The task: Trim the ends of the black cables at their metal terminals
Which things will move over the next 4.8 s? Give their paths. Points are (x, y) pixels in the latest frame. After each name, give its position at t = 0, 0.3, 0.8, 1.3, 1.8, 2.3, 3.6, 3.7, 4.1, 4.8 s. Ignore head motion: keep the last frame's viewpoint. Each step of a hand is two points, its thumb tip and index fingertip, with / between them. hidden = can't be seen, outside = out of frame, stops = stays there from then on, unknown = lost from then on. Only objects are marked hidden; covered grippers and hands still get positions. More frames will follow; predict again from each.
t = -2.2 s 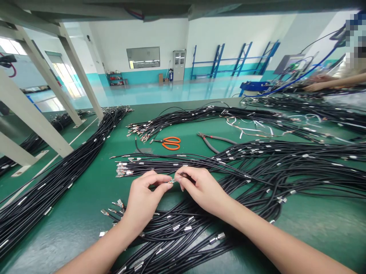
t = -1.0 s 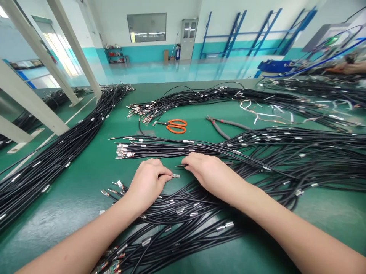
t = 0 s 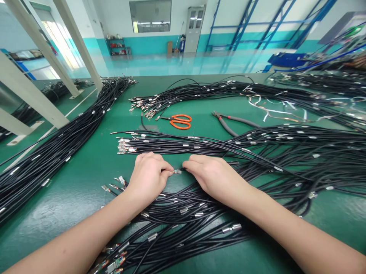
black cable with metal terminal: (175, 172) (175, 172) (175, 172) (176, 172) (175, 172) (176, 173) (179, 167) (179, 167) (179, 166) (183, 164)
thin black pick tool: (185, 169) (185, 169) (185, 169) (185, 169) (184, 170) (185, 171) (198, 166) (198, 166) (200, 165) (204, 163)
left hand: (171, 169)/(175, 173) (171, 169)/(175, 173) (171, 170)/(175, 173) (170, 169)/(175, 173) (170, 170)/(175, 174) (170, 170)/(175, 173) (176, 166)/(181, 168) (176, 166)/(182, 161) (177, 166)/(183, 167) (180, 165)/(187, 164)
right hand: (192, 169)/(187, 172) (192, 168)/(186, 172) (191, 169)/(186, 172) (191, 170)/(186, 173) (189, 172)/(186, 175) (190, 173)/(185, 176) (188, 166)/(187, 171) (188, 165)/(185, 171) (189, 164)/(186, 172) (191, 161)/(191, 171)

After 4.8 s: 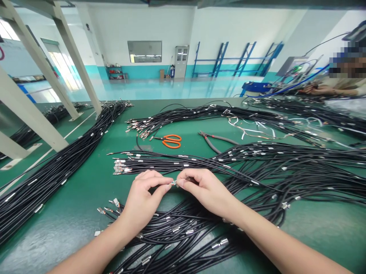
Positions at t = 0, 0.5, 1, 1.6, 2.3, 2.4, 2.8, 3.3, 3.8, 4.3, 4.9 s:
black cable with metal terminal: (173, 183) (171, 182) (166, 188) stops
thin black pick tool: (190, 180) (190, 180) (176, 186) (174, 188) (173, 187) stops
left hand: (170, 183)/(177, 182) (169, 183)/(172, 184) (163, 188)/(167, 190) stops
right hand: (179, 180)/(180, 189) (178, 179)/(178, 186) (182, 185)/(179, 187) (180, 189)/(181, 194) (184, 191)/(180, 197) (184, 190)/(181, 197) (184, 190)/(180, 197) (185, 190)/(181, 197) (182, 189)/(180, 195) (181, 189)/(179, 194) (179, 188)/(176, 192)

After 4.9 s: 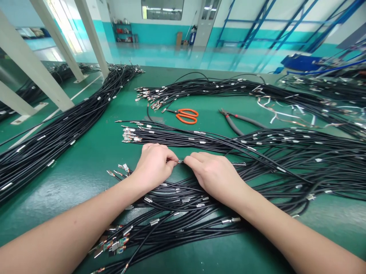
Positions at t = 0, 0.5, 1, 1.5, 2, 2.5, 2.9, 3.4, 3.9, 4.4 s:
black cable with metal terminal: (178, 161) (179, 161) (179, 162) (179, 161) (179, 161) (179, 161) (179, 162) (179, 162) (185, 158) (193, 159)
thin black pick tool: (185, 161) (186, 161) (186, 161) (187, 161) (189, 162) (187, 161) (187, 161) (186, 161) (215, 147) (222, 155)
left hand: (175, 160)/(179, 164) (175, 160)/(179, 164) (175, 160)/(179, 164) (175, 160)/(179, 164) (174, 160)/(179, 164) (175, 160)/(179, 164) (175, 160)/(179, 164) (174, 161)/(179, 164) (182, 159)/(185, 161) (190, 159)/(198, 159)
right hand: (193, 164)/(188, 167) (196, 164)/(192, 169) (197, 164)/(192, 169) (197, 162)/(189, 166) (197, 161)/(192, 165) (197, 161)/(191, 165) (197, 163)/(190, 166) (194, 160)/(188, 165) (202, 153)/(199, 145) (202, 153)/(199, 161)

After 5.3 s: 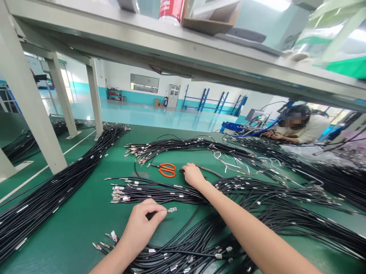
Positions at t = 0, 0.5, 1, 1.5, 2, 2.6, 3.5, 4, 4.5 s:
orange-handled scissors: (164, 169) (166, 168) (194, 220) (194, 227) (194, 227) (195, 228) (191, 220) (191, 220) (196, 220)
black cable with metal terminal: (169, 211) (169, 216) (167, 223) (166, 223) (166, 223) (166, 224) (173, 220) (175, 216) (170, 216)
thin black pick tool: (184, 171) (188, 173) (192, 175) stops
left hand: (166, 210)/(170, 216) (166, 214)/(167, 217) (164, 219)/(167, 221) (163, 219)/(165, 221) (162, 218)/(165, 220) (162, 218)/(166, 220) (170, 218)/(172, 219) (177, 219)/(177, 218) (174, 221)/(172, 224)
right hand: (185, 169)/(182, 171) (169, 171)/(168, 169) (184, 225)/(199, 223) (185, 233)/(199, 231) (186, 235)/(199, 231) (185, 235)/(201, 230) (176, 223)/(183, 226) (177, 216)/(180, 220) (185, 225)/(195, 221)

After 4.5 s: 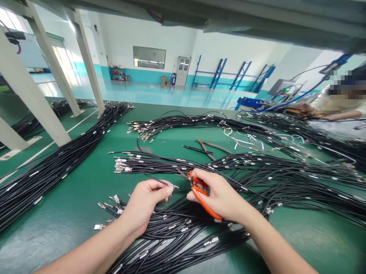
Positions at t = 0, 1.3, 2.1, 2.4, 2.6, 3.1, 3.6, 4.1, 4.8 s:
orange-handled scissors: (198, 190) (194, 197) (193, 198) (193, 197) (193, 198) (193, 199) (193, 201) (200, 194) (199, 190)
black cable with metal terminal: (170, 185) (167, 188) (167, 189) (168, 188) (167, 188) (168, 188) (167, 189) (171, 184) (180, 193)
left hand: (174, 189)/(172, 192) (174, 192)/(171, 200) (176, 194)/(177, 198) (175, 193)/(175, 200) (174, 193)/(176, 200) (175, 194)/(176, 200) (173, 194)/(177, 200) (176, 188)/(175, 196) (178, 192)/(185, 191)
right hand: (185, 193)/(196, 190) (183, 199)/(196, 198) (182, 205)/(194, 198) (183, 205)/(196, 199) (182, 205)/(197, 199) (183, 205)/(195, 199) (180, 206)/(193, 202) (181, 189)/(187, 193) (182, 192)/(190, 199)

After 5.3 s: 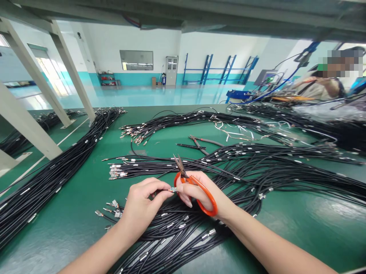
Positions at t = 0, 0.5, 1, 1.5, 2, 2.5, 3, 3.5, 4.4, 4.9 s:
orange-handled scissors: (190, 183) (203, 169) (171, 207) (183, 181) (217, 153) (179, 158) (184, 136) (182, 153) (173, 167) (193, 158)
black cable with metal terminal: (172, 190) (137, 156) (143, 212) (168, 173) (159, 153) (144, 162) (138, 152) (141, 163) (140, 169) (144, 153)
left hand: (171, 190)/(173, 193) (144, 160)/(141, 152) (115, 229)/(118, 223) (151, 215)/(161, 211) (152, 217)/(158, 227) (151, 216)/(159, 223) (152, 218)/(159, 223) (150, 219)/(158, 226) (155, 209)/(161, 198) (155, 178)/(157, 161)
right hand: (178, 188)/(184, 195) (188, 169)/(191, 169) (176, 212)/(173, 211) (181, 182)/(178, 178) (211, 151)/(210, 147) (172, 164)/(176, 157) (168, 144)/(175, 145) (172, 155)/(181, 154) (170, 166)/(175, 167) (178, 159)/(183, 157)

